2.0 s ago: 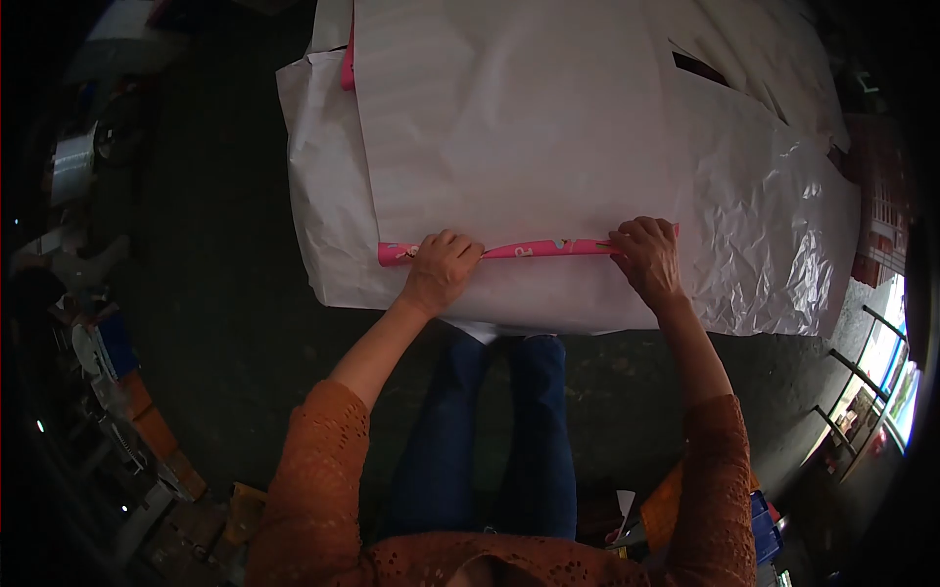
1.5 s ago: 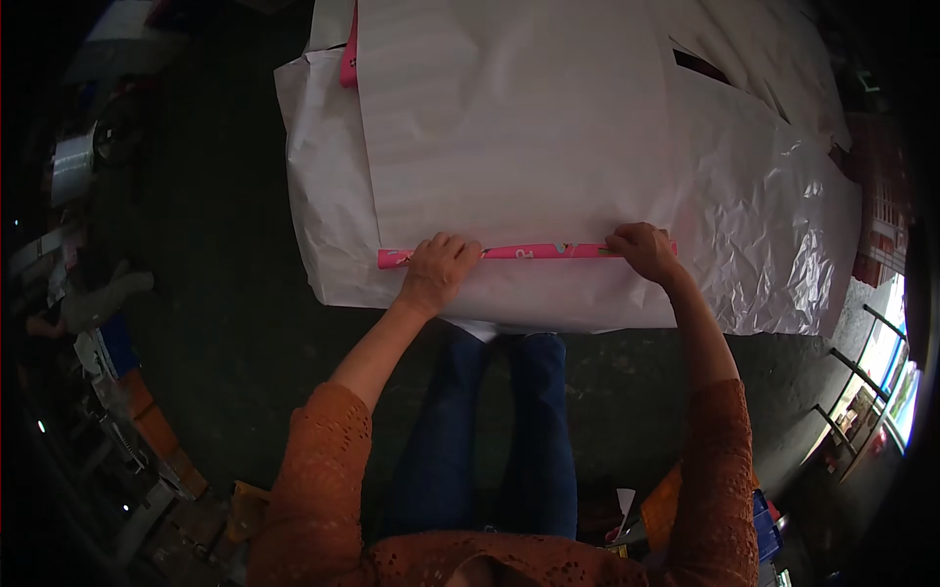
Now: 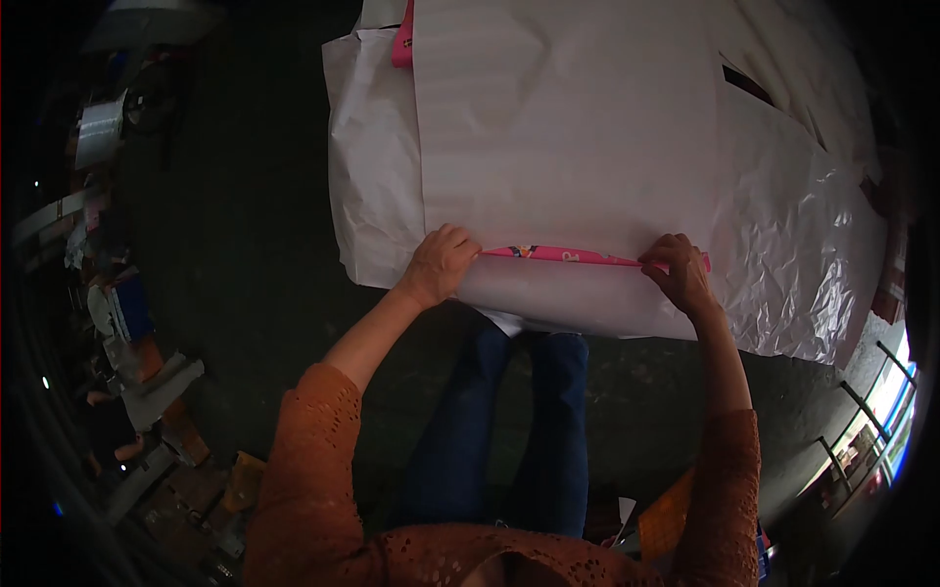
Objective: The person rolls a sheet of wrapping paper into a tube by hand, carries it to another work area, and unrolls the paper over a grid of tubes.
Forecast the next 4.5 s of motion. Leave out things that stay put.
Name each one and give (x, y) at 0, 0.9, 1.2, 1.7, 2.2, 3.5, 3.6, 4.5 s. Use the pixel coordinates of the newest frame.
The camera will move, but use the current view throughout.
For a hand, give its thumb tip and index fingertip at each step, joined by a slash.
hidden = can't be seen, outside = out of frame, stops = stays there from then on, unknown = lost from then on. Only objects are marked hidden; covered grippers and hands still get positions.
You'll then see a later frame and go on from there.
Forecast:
left hand: (470, 256)/(474, 253) (477, 260)/(483, 254) (480, 262)/(484, 257) (475, 259)/(487, 248) (512, 256)/(521, 246) (523, 244)/(525, 239) (522, 245)/(524, 243) (517, 252)/(519, 248)
right hand: (645, 268)/(647, 259) (648, 259)/(648, 257) (646, 257)/(648, 255) (650, 261)/(651, 252) (658, 258)/(652, 253) (654, 254)/(656, 252) (657, 253)/(658, 252) (652, 263)/(656, 255)

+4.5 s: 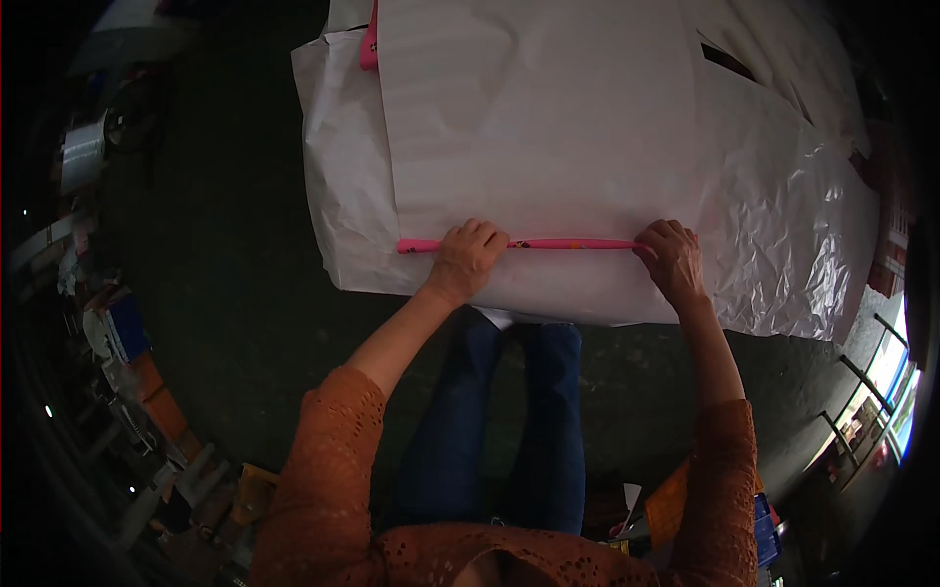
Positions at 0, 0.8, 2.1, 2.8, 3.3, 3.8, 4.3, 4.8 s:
pink patterned wrapping paper: (551, 244) (549, 249) (549, 245) (549, 236) (547, 231) (545, 220) (553, 220) (545, 217)
left hand: (498, 246)/(500, 242) (493, 244)/(492, 244) (474, 255)/(471, 249) (470, 245)/(470, 239) (472, 238)/(472, 229) (466, 229)/(470, 216) (467, 228)/(473, 206) (469, 227)/(476, 199)
right hand: (639, 249)/(642, 241) (640, 248)/(642, 245) (636, 244)/(641, 235) (637, 243)/(639, 225) (636, 237)/(637, 224) (639, 228)/(640, 210) (642, 229)/(643, 213) (620, 226)/(622, 214)

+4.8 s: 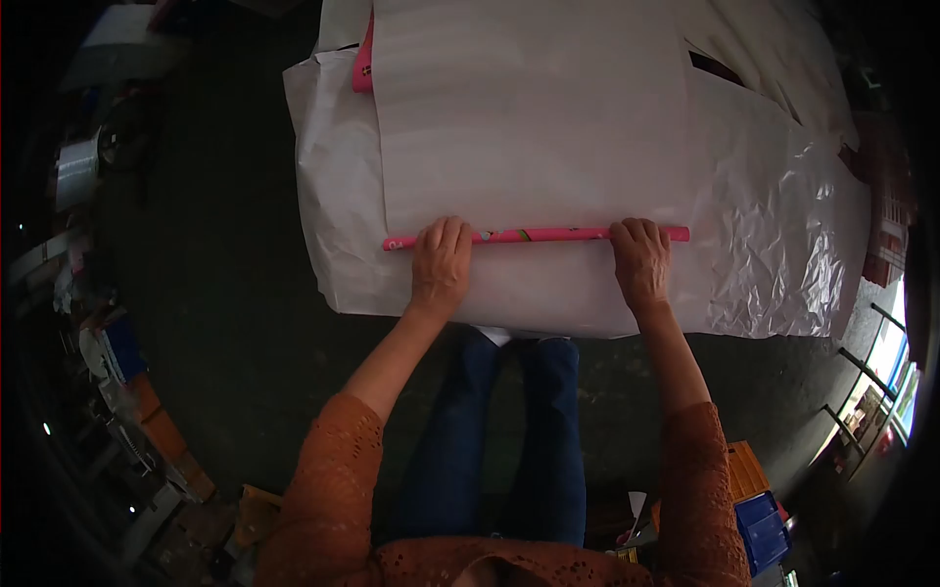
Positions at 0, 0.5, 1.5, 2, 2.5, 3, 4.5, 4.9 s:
pink patterned wrapping paper: (540, 235) (542, 246) (541, 237) (540, 257) (544, 262) (542, 262) (561, 272) (563, 245)
left hand: (465, 248)/(471, 219) (507, 274)/(504, 226) (517, 251)/(495, 197) (492, 263)/(494, 245) (494, 269)/(495, 262) (468, 254)/(459, 220) (513, 282)/(512, 255) (528, 249)/(512, 198)
right hand: (615, 240)/(616, 228) (607, 252)/(609, 229) (571, 246)/(589, 200) (583, 263)/(578, 248) (573, 267)/(577, 257) (568, 270)/(569, 255) (587, 284)/(590, 257) (580, 263)/(593, 224)

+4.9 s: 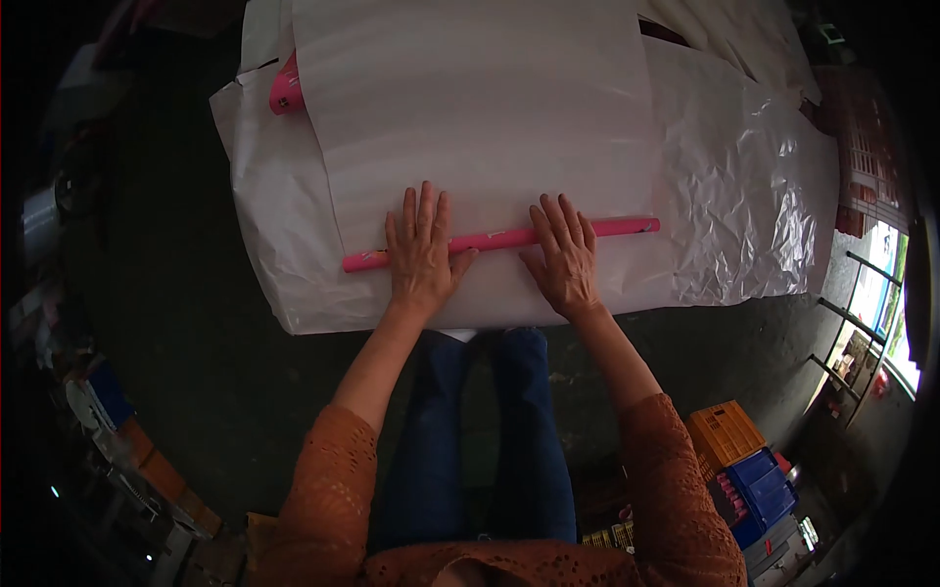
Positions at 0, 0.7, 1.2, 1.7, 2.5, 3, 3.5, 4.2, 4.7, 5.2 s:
pink patterned wrapping paper: (504, 238) (489, 206) (493, 276) (490, 244) (488, 254) (475, 226) (477, 277) (472, 289) (466, 264) (479, 272)
left hand: (468, 247)/(443, 195) (472, 218)/(444, 165) (480, 313)/(464, 269) (473, 248)/(461, 208) (471, 267)/(468, 237) (481, 204)/(457, 154) (492, 299)/(470, 250) (483, 318)/(468, 274) (470, 281)/(464, 241) (475, 283)/(474, 245)
right hand: (525, 253)/(533, 211) (525, 211)/(529, 170) (532, 278)/(527, 259) (533, 248)/(531, 229) (530, 258)/(528, 243) (522, 241)/(522, 212) (522, 280)/(519, 253) (527, 289)/(522, 269) (522, 266)/(515, 247) (644, 235)/(648, 212)

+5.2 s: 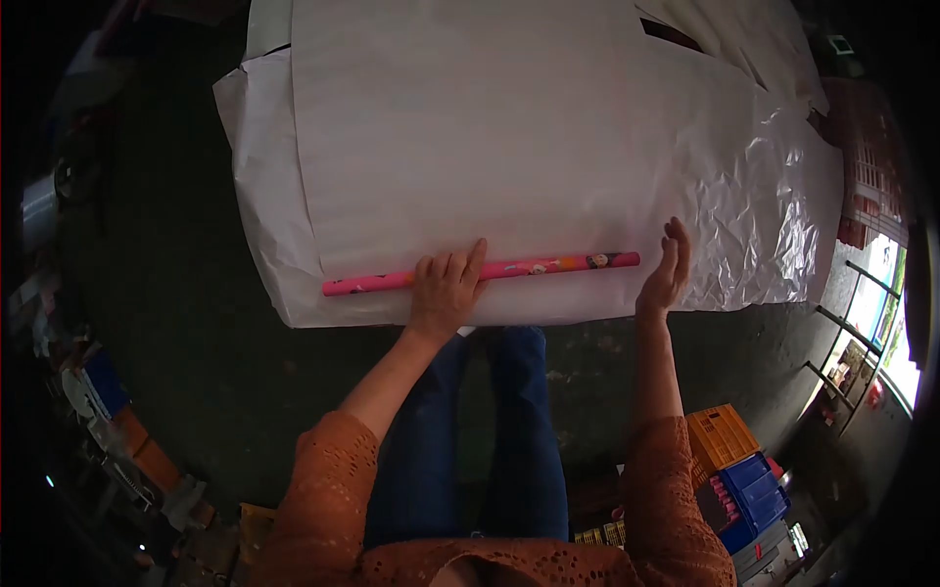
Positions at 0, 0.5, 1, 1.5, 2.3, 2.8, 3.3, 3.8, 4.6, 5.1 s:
pink patterned wrapping paper: (485, 270) (484, 271) (481, 272) (472, 259) (466, 238) (477, 290) (466, 220) (466, 230) (470, 224) (466, 254)
left hand: (480, 281)/(481, 243) (480, 281)/(488, 247) (479, 282)/(483, 247) (488, 275)/(481, 228) (469, 223)/(445, 173) (480, 327)/(477, 289) (477, 212)/(457, 156) (480, 229)/(458, 180) (487, 224)/(473, 172) (477, 279)/(481, 242)
right hand: (652, 239)/(656, 216) (672, 250)/(683, 223) (640, 264)/(651, 235) (539, 271)/(543, 232) (513, 253)/(511, 219) (519, 294)/(512, 273) (523, 226)/(518, 203) (525, 245)/(519, 210) (525, 243)/(523, 208) (544, 258)/(535, 233)

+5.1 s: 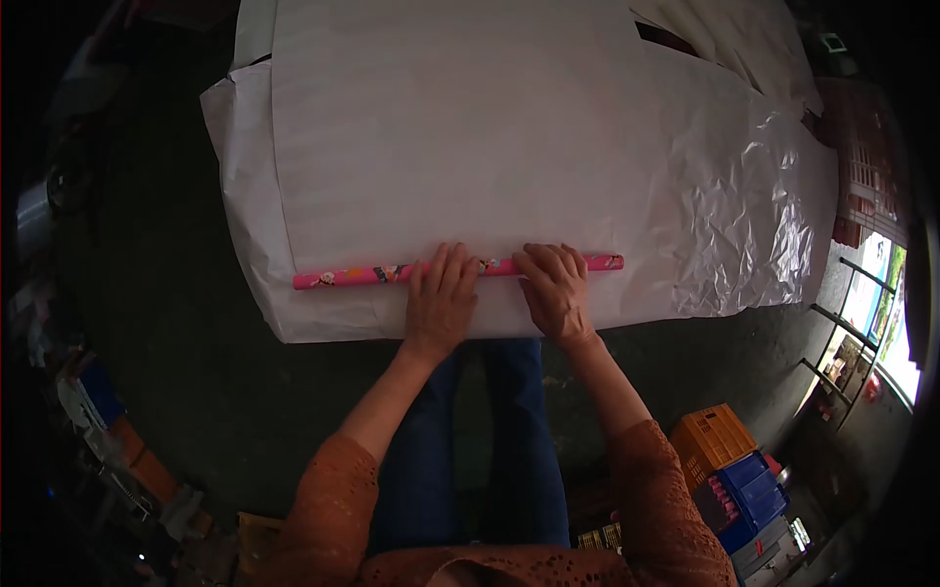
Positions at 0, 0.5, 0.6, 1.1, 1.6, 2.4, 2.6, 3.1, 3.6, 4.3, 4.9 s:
pink patterned wrapping paper: (460, 269) (449, 259) (448, 263) (431, 262) (442, 263) (382, 305) (475, 313) outside (335, 342) (462, 322) (458, 322)
left hand: (471, 292)/(474, 256) (472, 265)/(480, 233) (474, 266)/(483, 234) (473, 270)/(480, 247) (483, 272)/(491, 247) (401, 259)/(396, 255) (512, 307)/(492, 277) (558, 390)/(543, 358) (346, 315)/(366, 320) (412, 332)/(422, 328) (462, 339)/(454, 295)
right hand: (539, 271)/(530, 247) (661, 236)/(666, 210) (648, 239)/(664, 211) (641, 247)/(653, 217) (538, 276)/(536, 243) (529, 296)/(521, 258) unknown

